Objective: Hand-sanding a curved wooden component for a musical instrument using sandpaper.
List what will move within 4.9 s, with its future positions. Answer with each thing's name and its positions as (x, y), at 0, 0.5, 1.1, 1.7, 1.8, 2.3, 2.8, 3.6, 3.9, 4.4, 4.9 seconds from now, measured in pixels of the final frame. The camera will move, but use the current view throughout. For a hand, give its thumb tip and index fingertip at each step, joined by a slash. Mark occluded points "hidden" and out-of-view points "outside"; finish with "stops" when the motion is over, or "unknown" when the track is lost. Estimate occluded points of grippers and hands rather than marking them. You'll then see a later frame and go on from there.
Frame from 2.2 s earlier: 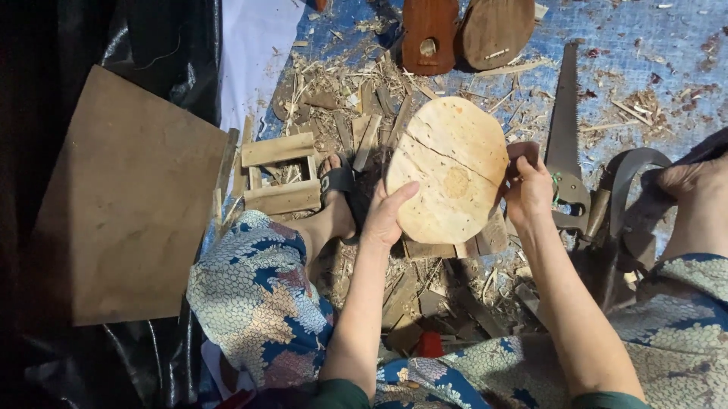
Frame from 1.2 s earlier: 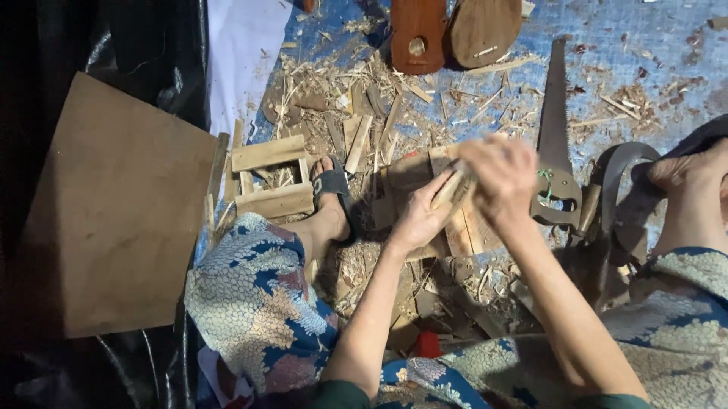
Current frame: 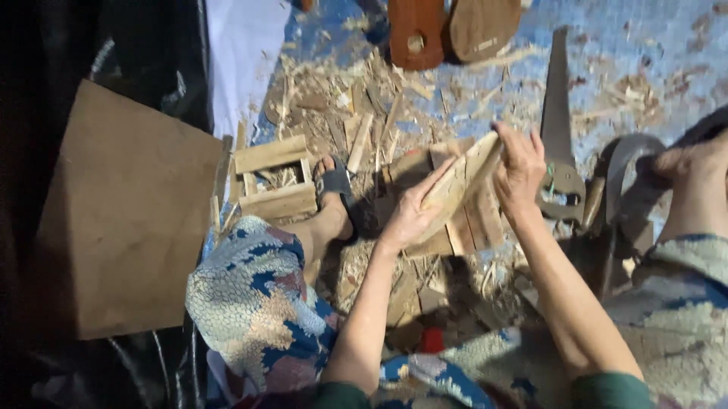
small brown sandpaper piece: (497, 128) (499, 134) (513, 129) (496, 124) (495, 126) (492, 128) (498, 130) (492, 129) (506, 142) (508, 153) (506, 137)
right hand: (510, 145)/(491, 124) (510, 150)/(495, 133) (517, 138)/(512, 125) (505, 138)/(489, 122) (507, 138)/(491, 123) (506, 139)/(488, 131) (512, 144)/(496, 128) (507, 141)/(490, 129) (513, 155)/(498, 143) (518, 162)/(504, 157) (516, 146)/(502, 137)

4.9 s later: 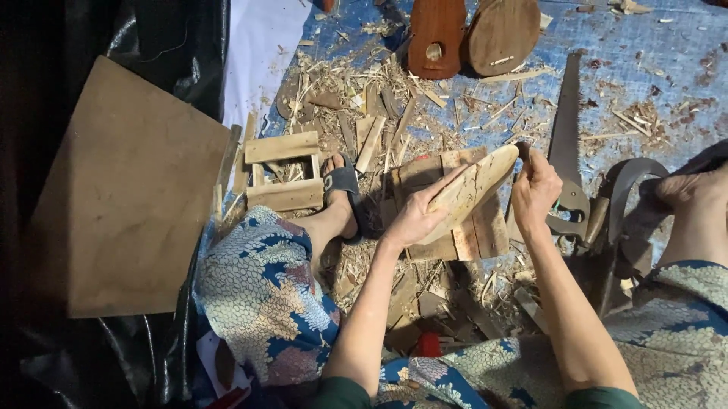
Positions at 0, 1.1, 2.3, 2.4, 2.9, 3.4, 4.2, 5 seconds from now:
pale oval wooden piece: (468, 191) (464, 192) (469, 196) (477, 191) (477, 193) (476, 192) (484, 192) (464, 190)
small brown sandpaper piece: (522, 150) (516, 139) (497, 166) (524, 141) (520, 145) (521, 145) (524, 145) (525, 157)
left hand: (444, 216)/(462, 170) (445, 215)/(459, 173) (464, 210)/(480, 172) (457, 215)/(476, 172) (458, 216)/(476, 174) (451, 214)/(469, 165) (458, 212)/(479, 168) (436, 201)/(441, 169)
right hand: (531, 159)/(518, 150) (529, 145)/(512, 128) (497, 153)/(494, 143) (545, 153)/(522, 138) (530, 166)/(520, 141) (530, 164)/(522, 143) (535, 162)/(527, 144) (516, 164)/(524, 151)

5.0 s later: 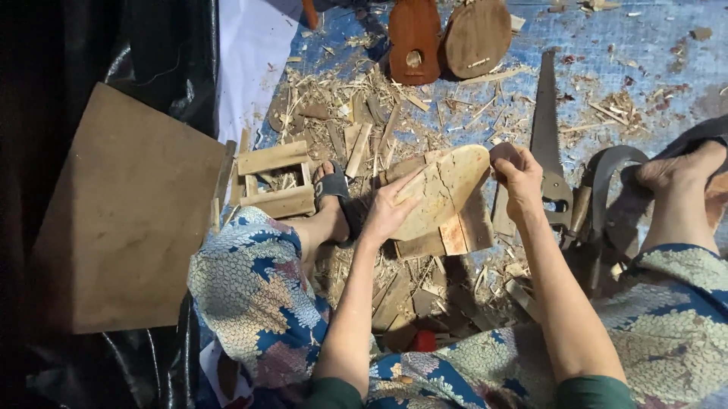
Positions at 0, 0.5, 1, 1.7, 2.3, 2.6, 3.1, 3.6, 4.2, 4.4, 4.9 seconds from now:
pale oval wooden piece: (445, 189) (447, 188) (446, 192) (449, 193) (446, 189) (455, 188) (452, 189) (460, 189) stops
small brown sandpaper piece: (503, 155) (501, 148) (482, 150) (492, 155) (478, 143) (498, 147) (483, 147) (494, 150) (503, 152) (497, 151) (493, 148)
left hand: (420, 201)/(422, 170) (428, 199)/(430, 164) (430, 203)/(437, 171) (431, 204)/(441, 173) (432, 201)/(442, 172) (438, 204)/(445, 174) (439, 203)/(447, 174) (442, 206)/(450, 179) (434, 201)/(443, 171) (434, 202)/(443, 169) (439, 204)/(447, 174)
right hand: (495, 162)/(502, 149) (503, 156)/(494, 150) (491, 155)/(480, 147) (499, 168)/(488, 150) (487, 158)/(470, 136) (511, 161)/(496, 140) (497, 157)/(475, 141) (503, 161)/(487, 146) (510, 164)/(498, 150) (507, 167)/(495, 148) (504, 159)/(489, 142)

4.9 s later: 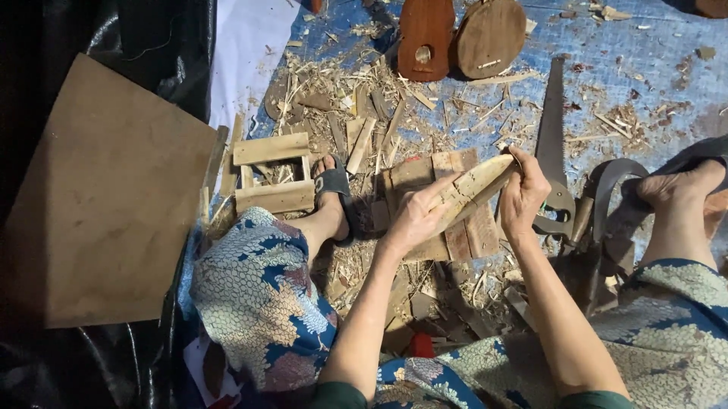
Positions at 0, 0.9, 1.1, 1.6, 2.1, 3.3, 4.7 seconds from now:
small brown sandpaper piece: (510, 153) (513, 154) (493, 164) (521, 158) (509, 162) (514, 157) (506, 159)
right hand: (519, 166)/(506, 147) (525, 169)/(511, 147) (509, 168)/(489, 148) (529, 171)/(519, 152) (521, 168)/(501, 152) (523, 172)/(509, 153) (517, 166)/(499, 150)

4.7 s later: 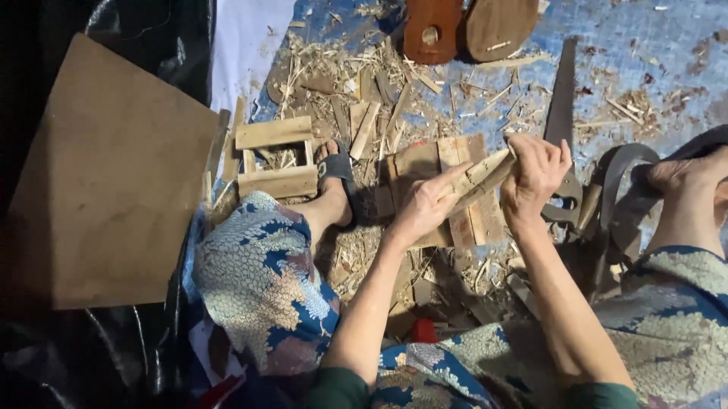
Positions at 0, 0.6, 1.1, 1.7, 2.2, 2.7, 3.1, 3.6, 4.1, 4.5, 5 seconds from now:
pale oval wooden piece: (475, 183) (478, 180) (477, 180) (476, 182) (481, 178) (478, 180) (479, 185) (472, 208) (491, 190) (481, 183) (485, 180)
small brown sandpaper piece: (511, 145) (520, 142) (519, 143) (506, 148) (549, 159) (608, 156) (604, 133) (501, 142) (563, 139) (533, 143) (515, 148)
left hand: (458, 198)/(475, 168) (455, 198)/(470, 168) (457, 195)/(465, 163) (460, 198)/(477, 166) (455, 193)/(470, 157) (459, 188)/(468, 150) (455, 190)/(467, 151) (472, 205)/(484, 174) (459, 211)/(458, 193) (451, 206)/(455, 189) (469, 200)/(486, 175)
right hand: (522, 153)/(504, 136) (532, 159)/(519, 139) (532, 160)/(514, 136) (519, 147)/(498, 134) (557, 171)/(546, 147) (608, 167)/(617, 148) (603, 146)/(611, 125) (512, 149)/(492, 131) (567, 153)/(559, 125) (546, 158)/(532, 139) (528, 155)/(510, 136)

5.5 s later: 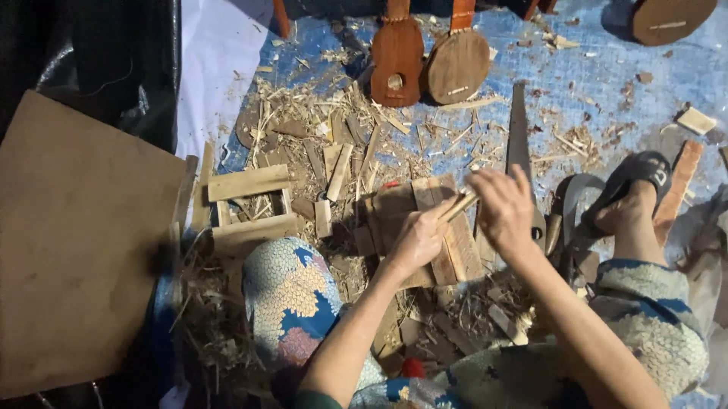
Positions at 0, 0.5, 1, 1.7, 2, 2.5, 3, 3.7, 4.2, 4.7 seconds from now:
pale oval wooden piece: (455, 208) (450, 207) (446, 211) (453, 207) (454, 207) (453, 207) (444, 213) (436, 223) (443, 208) (439, 206)
small brown sandpaper piece: (471, 186) (469, 188) (476, 180) (485, 169) (498, 173) (490, 173) (472, 183) (453, 196) (512, 159) (465, 174)
left hand: (446, 227)/(459, 204) (444, 223)/(457, 200) (442, 221)/(451, 201) (441, 228)/(451, 203) (434, 231)/(445, 206) (434, 233)/(437, 211) (430, 226)/(445, 199) (430, 233)/(437, 201) (426, 227)/(435, 195) (425, 229)/(436, 199)
right hand: (482, 184)/(466, 174) (484, 187)/(466, 172) (471, 194)/(452, 178) (503, 179)/(488, 161) (508, 190)/(497, 171) (497, 185)/(485, 157) (482, 192)/(464, 172) (460, 197)/(453, 179) (520, 179)/(510, 152) (477, 175)/(459, 165)

